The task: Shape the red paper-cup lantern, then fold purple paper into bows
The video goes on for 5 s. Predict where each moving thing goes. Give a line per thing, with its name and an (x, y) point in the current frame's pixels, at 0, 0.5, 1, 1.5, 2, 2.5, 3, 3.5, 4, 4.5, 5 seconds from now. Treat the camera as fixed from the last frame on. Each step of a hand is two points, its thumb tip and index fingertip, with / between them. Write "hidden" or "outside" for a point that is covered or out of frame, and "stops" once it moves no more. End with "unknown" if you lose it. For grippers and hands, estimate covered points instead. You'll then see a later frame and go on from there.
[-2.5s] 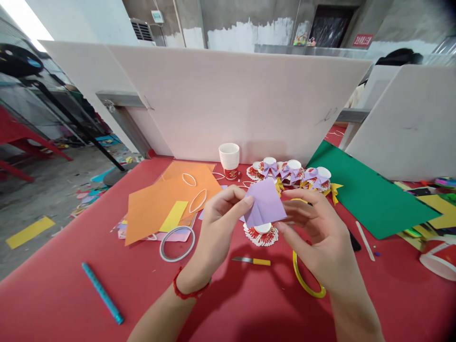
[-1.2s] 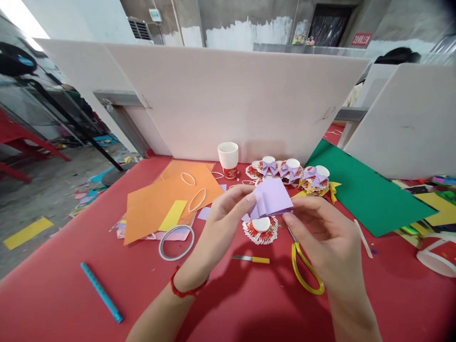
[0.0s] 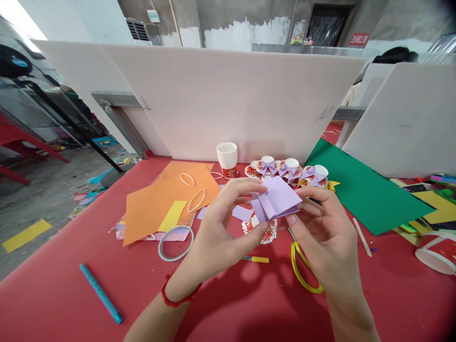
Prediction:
folded purple paper: (276, 200) (275, 209) (274, 240) (273, 250) (273, 248) (273, 245) (274, 235) (275, 230) (278, 229) (275, 226) (274, 230)
left hand: (266, 220)/(270, 191) (273, 236)/(276, 202) (275, 227)/(284, 220) (276, 234)/(275, 244) (272, 228)/(272, 238) (270, 222)/(272, 234) (267, 226)/(276, 237) (266, 228)/(279, 233) stops
right hand: (284, 213)/(291, 197) (287, 213)/(289, 196) (281, 226)/(273, 233) (278, 234)/(276, 248) (279, 231)/(278, 240) (280, 232)/(278, 241) (281, 224)/(278, 237) (281, 224)/(277, 234) (292, 225)/(270, 225) (286, 222)/(274, 226) (285, 225)/(274, 227)

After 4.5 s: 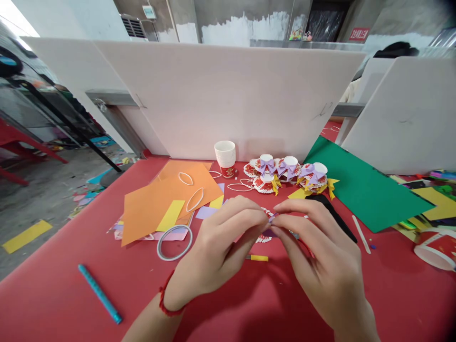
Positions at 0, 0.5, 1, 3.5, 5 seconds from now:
folded purple paper: (270, 226) (269, 231) (272, 226) (281, 232) (256, 224)
left hand: (260, 225)/(273, 234) (261, 227)/(273, 235) (258, 227)/(275, 232) (274, 229)/(253, 267) (244, 202)/(242, 253)
right hand: (281, 222)/(269, 227) (280, 226)/(269, 228) (286, 223)/(271, 226) (251, 236)/(265, 218) (265, 211)/(263, 260)

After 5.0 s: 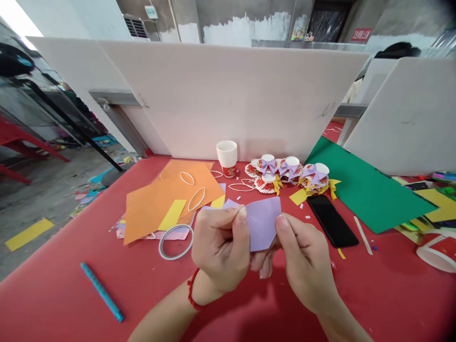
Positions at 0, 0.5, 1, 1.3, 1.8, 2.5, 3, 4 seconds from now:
folded purple paper: (262, 223) (281, 236) (273, 227) (268, 228) (273, 245) (286, 229) (285, 217) (282, 213)
left hand: (250, 201)/(248, 251) (272, 221)/(260, 260) (263, 209)/(261, 230) (258, 204)/(255, 225) (271, 218)/(263, 236) (285, 233)/(278, 248) (282, 209)/(271, 232) (272, 219)/(267, 256)
right hand: (271, 210)/(268, 259) (277, 212)/(284, 242) (261, 225)/(265, 207) (272, 222)/(261, 201) (266, 224)/(274, 203) (293, 209)/(290, 215) (305, 202)/(303, 209) (285, 224)/(287, 233)

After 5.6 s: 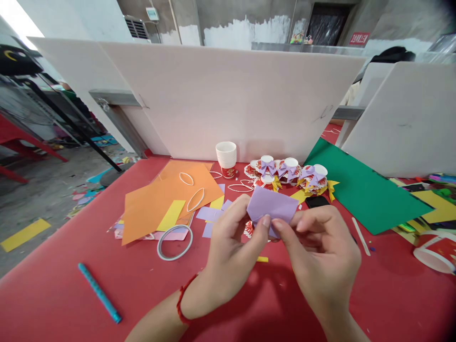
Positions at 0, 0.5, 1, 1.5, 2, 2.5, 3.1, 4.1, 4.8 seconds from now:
folded purple paper: (271, 209) (269, 230) (269, 225) (264, 222) (274, 218) (278, 216) (278, 218) (287, 230) (297, 222)
left hand: (266, 212)/(266, 225) (266, 220)/(270, 234) (265, 213)/(274, 231) (266, 199)/(266, 219) (277, 199)/(281, 216) (279, 204)/(276, 224) (275, 208)/(271, 233) (291, 215)/(289, 240) (291, 215)/(296, 237)
right hand: (279, 217)/(298, 232) (284, 219)/(276, 218) (281, 222)/(268, 215) (274, 222)/(254, 217) (278, 208)/(284, 208) (280, 203)/(284, 206) (278, 208)/(281, 214) (287, 221)/(297, 231) (309, 207)/(336, 205)

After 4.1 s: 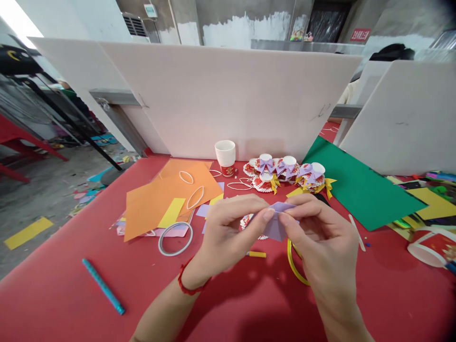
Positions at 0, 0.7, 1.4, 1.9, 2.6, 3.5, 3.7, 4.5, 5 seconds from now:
folded purple paper: (276, 220) (286, 214) (278, 198) (280, 198) (278, 196) (283, 203) (282, 204) (285, 206) (290, 201)
left hand: (279, 207)/(278, 230) (281, 208)/(285, 228) (282, 208)/(286, 229) (279, 213)/(291, 234) (269, 202)/(271, 224) (281, 215)/(277, 241) (279, 213)/(280, 238) (275, 209)/(274, 237) (272, 212)/(273, 235)
right hand: (277, 213)/(284, 221) (298, 201)/(321, 198) (277, 209)/(281, 211) (283, 204)/(282, 216) (288, 202)/(312, 214) (282, 203)/(283, 212) (281, 204)/(283, 210) (284, 205)/(300, 190) (282, 204)/(300, 187)

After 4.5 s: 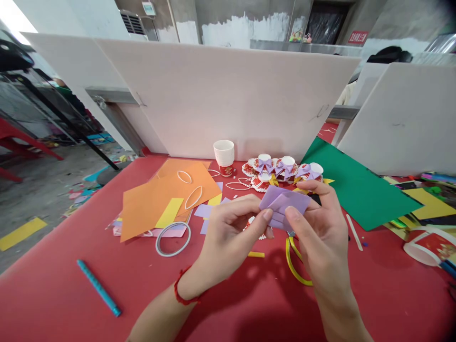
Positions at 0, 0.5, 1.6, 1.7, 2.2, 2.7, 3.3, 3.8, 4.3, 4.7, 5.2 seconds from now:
folded purple paper: (284, 206) (288, 201) (281, 212) (283, 211) (288, 217) (285, 216) (275, 198) (283, 203) (285, 202) (280, 199) (275, 196)
left hand: (274, 209)/(273, 237) (271, 212)/(271, 235) (270, 198)/(266, 221) (276, 199)/(272, 211) (276, 218)/(266, 239) (278, 219)/(282, 226) (268, 208)/(269, 242) (280, 222)/(298, 223) (282, 216)/(297, 231) (274, 212)/(287, 225) (272, 210)/(276, 218)
right hand: (282, 206)/(299, 190) (281, 204)/(299, 187) (268, 220)/(290, 198) (270, 216)/(294, 196) (270, 213)/(280, 190) (293, 218)/(277, 240) (273, 213)/(273, 220) (279, 215)/(288, 222) (279, 216)/(293, 225) (277, 213)/(284, 219) (278, 208)/(285, 212)

